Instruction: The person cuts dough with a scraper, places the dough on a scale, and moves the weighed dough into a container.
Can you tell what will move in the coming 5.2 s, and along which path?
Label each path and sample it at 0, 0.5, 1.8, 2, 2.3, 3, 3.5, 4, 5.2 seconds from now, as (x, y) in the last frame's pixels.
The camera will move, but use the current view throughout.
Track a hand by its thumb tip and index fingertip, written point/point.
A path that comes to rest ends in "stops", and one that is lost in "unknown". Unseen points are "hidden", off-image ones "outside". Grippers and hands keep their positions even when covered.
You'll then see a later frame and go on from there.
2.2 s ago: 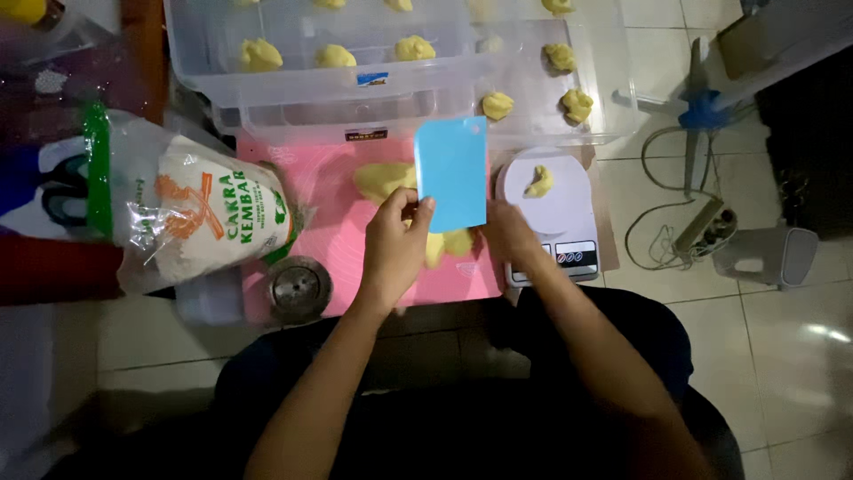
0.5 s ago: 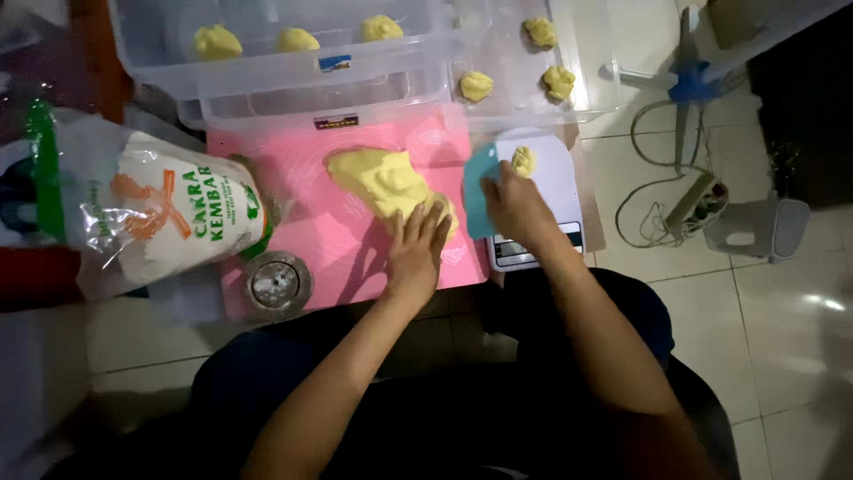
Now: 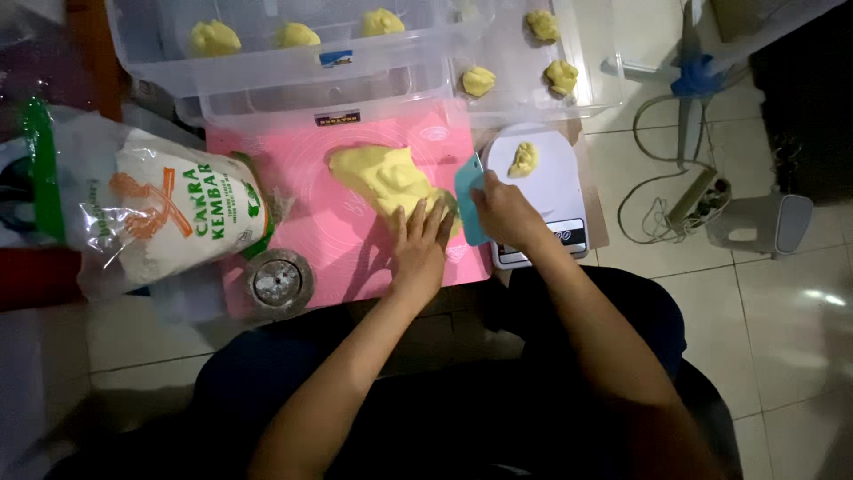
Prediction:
blue plastic dough scraper: (471, 200) (452, 202) (434, 157) (439, 161) (442, 166) (447, 165) (464, 172) (487, 152) (477, 209)
left hand: (446, 255)/(451, 213) (446, 257)/(441, 234) (414, 190)/(411, 194) (418, 192)/(415, 197) (418, 197)/(417, 200) (422, 194)/(421, 199) (442, 204)/(439, 210) (448, 222)/(446, 194) (449, 234)/(442, 233)
right hand: (476, 194)/(485, 188) (461, 211)/(462, 184) (500, 168)/(500, 171) (523, 155)/(535, 144) (540, 165)/(532, 159) (550, 131)/(539, 126) (475, 184)/(473, 184) (482, 151)/(490, 164) (528, 166)/(529, 157)

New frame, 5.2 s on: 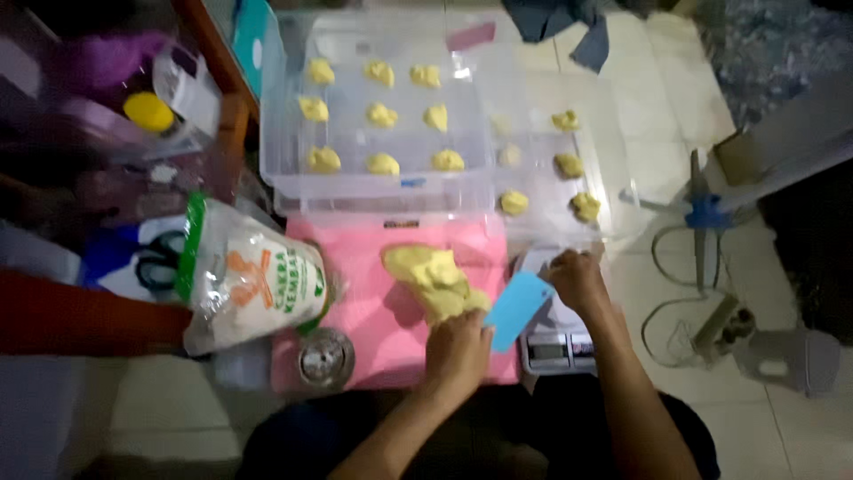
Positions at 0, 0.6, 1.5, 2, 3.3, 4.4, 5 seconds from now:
blue plastic dough scraper: (517, 308) (520, 316) (498, 274) (490, 288) (476, 264) stops
large yellow dough lump: (435, 281) (435, 281) (435, 281) (440, 280) (426, 264) stops
small yellow dough piece: (546, 273) (490, 156) stops
left hand: (491, 328)/(484, 326) (494, 327)/(485, 329) (466, 296)/(461, 307) (473, 355)/(474, 328) (452, 290)/(447, 287) stops
right hand: (559, 274)/(560, 266) (495, 147)/(483, 131) (501, 280)/(501, 263) (502, 298)/(503, 279) (500, 277)/(500, 281) (634, 244)/(606, 224) (579, 247)/(573, 237)

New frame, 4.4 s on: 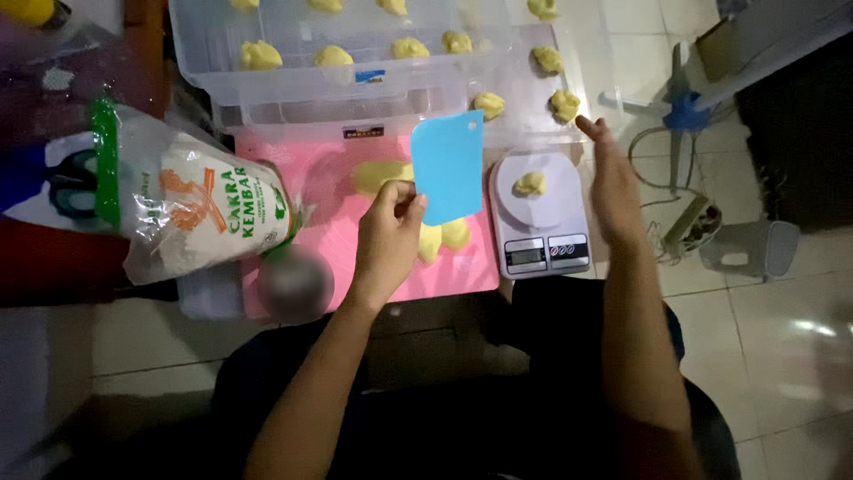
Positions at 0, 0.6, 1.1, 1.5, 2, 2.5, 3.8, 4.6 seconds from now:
blue plastic dough scraper: (448, 167) (445, 169) (444, 170) (457, 183) (462, 190) (448, 186) (447, 215) (440, 156)
small yellow dough piece: (530, 184) (530, 184) (530, 184) (529, 183) outside outside hidden outside
left hand: (422, 198)/(417, 198) (417, 197)/(414, 198) (418, 198)/(415, 199) (428, 206)/(425, 207) (429, 215)/(431, 218) (412, 203)/(415, 218) (435, 262)/(435, 256) (434, 202)/(424, 216)
right hand: (609, 134)/(580, 118) (551, 145)/(544, 135) (541, 154)/(541, 144) (531, 180)/(530, 176) outside (447, 0)/(448, 5) (446, 216)/(461, 194) (475, 197)/(472, 201)

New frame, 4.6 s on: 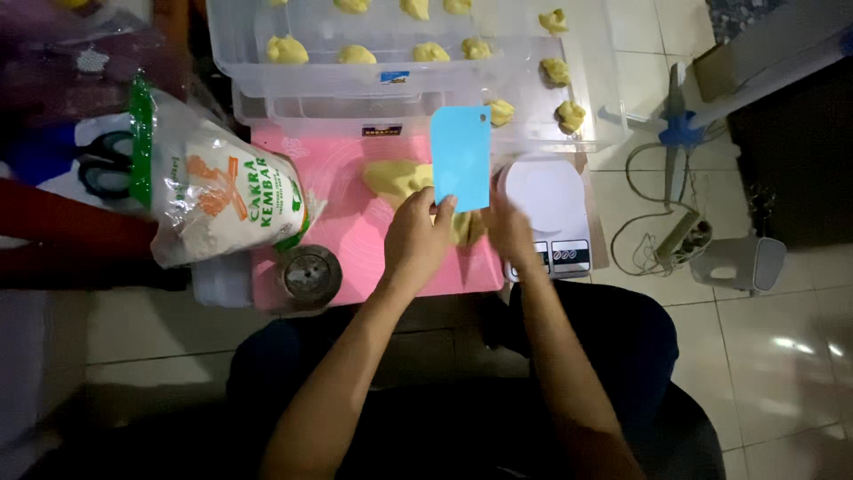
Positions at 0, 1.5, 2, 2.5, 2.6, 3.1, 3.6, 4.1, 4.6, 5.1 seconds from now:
blue plastic dough scraper: (461, 157) (472, 166) (472, 165) (472, 164) (472, 164) (482, 171) (479, 174) (480, 175) (490, 195) (492, 197)
small yellow dough piece: hidden (543, 186) (550, 184) (550, 184) (550, 184) (547, 187) (544, 190) (534, 196) outside outside
left hand: (454, 200)/(442, 214) (460, 205)/(442, 219) (457, 202)/(440, 213) (458, 205)/(437, 218) (456, 204)/(437, 219) (466, 206)/(448, 218) (464, 209)/(444, 223) (464, 212)/(448, 214) (460, 225)/(456, 231) (470, 225)/(461, 227)
right hand: (487, 199)/(483, 203) (547, 188)/(556, 180) (578, 159)/(577, 158) (562, 164)/(562, 161) (561, 162)/(561, 160) (513, 173)/(497, 166) (546, 179)/(547, 172) (535, 195)/(544, 179) outside outside

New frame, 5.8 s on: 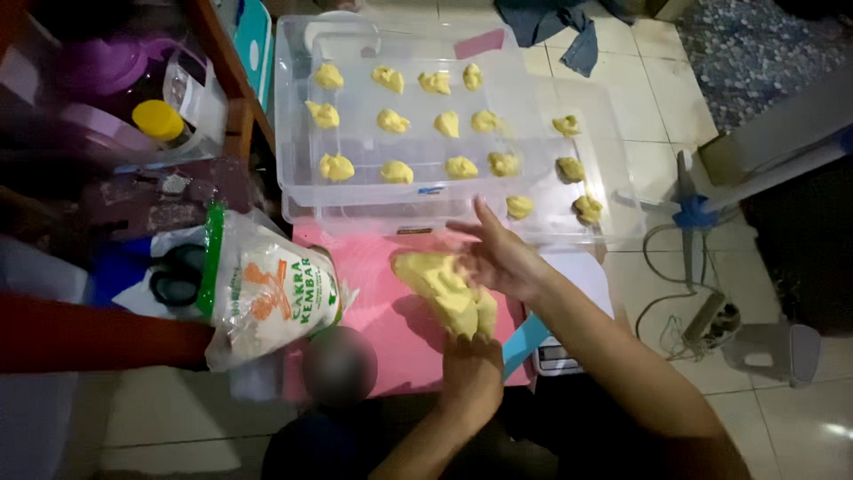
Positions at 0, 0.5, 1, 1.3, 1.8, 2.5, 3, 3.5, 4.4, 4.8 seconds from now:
blue plastic dough scraper: (524, 343) (504, 361) (510, 344) (518, 333) (533, 325) (532, 335) (533, 334) (532, 332) (525, 325) (524, 325)
clear plastic container with pink tape: (407, 115) (412, 116) (459, 117) (613, 107) (633, 141) (601, 157) (585, 155) (590, 151) (604, 153) (600, 154)
small yellow dough piece: (504, 164) (504, 164) (545, 170) (700, 164) (712, 198) (661, 206) (651, 202) (656, 197) (668, 204) (665, 202)
small yellow dough piece: (485, 121) (485, 121) (521, 127) (677, 113) (696, 159) (646, 168) (635, 166) (639, 160) (653, 169) (650, 168)
small yellow dough piece: (472, 77) (472, 77) (511, 82) (675, 61) (698, 123) (646, 132) (630, 128) (630, 124) (644, 131) (642, 130)
left hand: (486, 363)/(490, 360) (480, 357)/(484, 330) (483, 360)/(487, 316) (491, 350)/(487, 343) (506, 345)/(500, 347) (505, 353)/(498, 353) (505, 355)/(497, 352) (504, 350)/(496, 349) (499, 348)/(490, 341) (502, 346)/(488, 339)
right hand: (478, 201)/(442, 228) (421, 175)/(411, 197) (502, 184)/(483, 192) (635, 186)/(622, 193) (654, 205)/(641, 212) (609, 213)/(590, 222) (594, 256)/(591, 236) (606, 245)/(601, 230) (637, 209)/(605, 232) (615, 206)/(595, 223)

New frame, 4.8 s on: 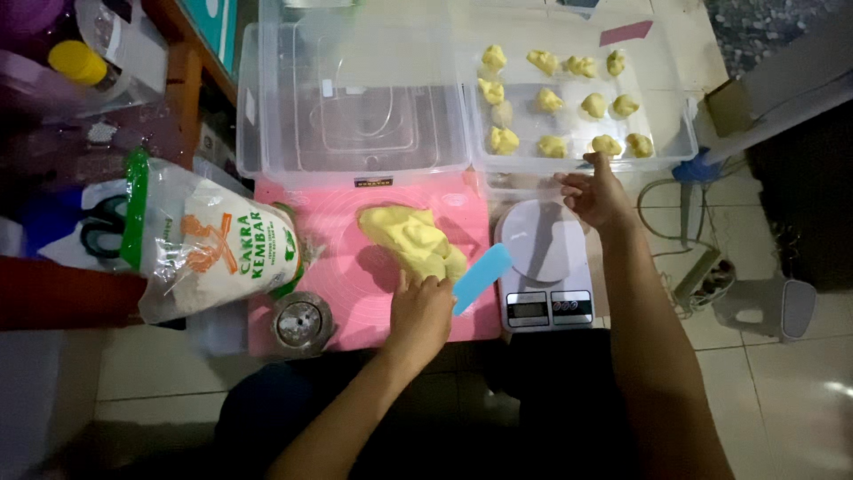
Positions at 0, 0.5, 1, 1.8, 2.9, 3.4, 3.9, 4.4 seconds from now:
blue plastic dough scraper: (480, 277) (462, 247) (419, 279) (397, 275) (403, 292) (388, 278) (423, 249) (431, 249)
clear plastic container with pink tape: (573, 93) (569, 123) stops
small yellow dough piece: hidden hidden hidden hidden (393, 311) (383, 310) (407, 286) (432, 257)
left hand: (456, 299)/(443, 291) (440, 275)/(428, 275) (399, 323)/(396, 320) (397, 311)/(396, 311) (375, 309)/(372, 294) (380, 311)/(382, 303) (393, 287)/(395, 277) (432, 261)/(436, 265)
right hand: (587, 151)/(569, 172) (547, 174)/(542, 189) (443, 283)/(434, 269) (419, 296)/(415, 281) (416, 306)/(417, 296) (396, 309)/(401, 277) (434, 244)/(451, 227) (441, 248)/(441, 237)

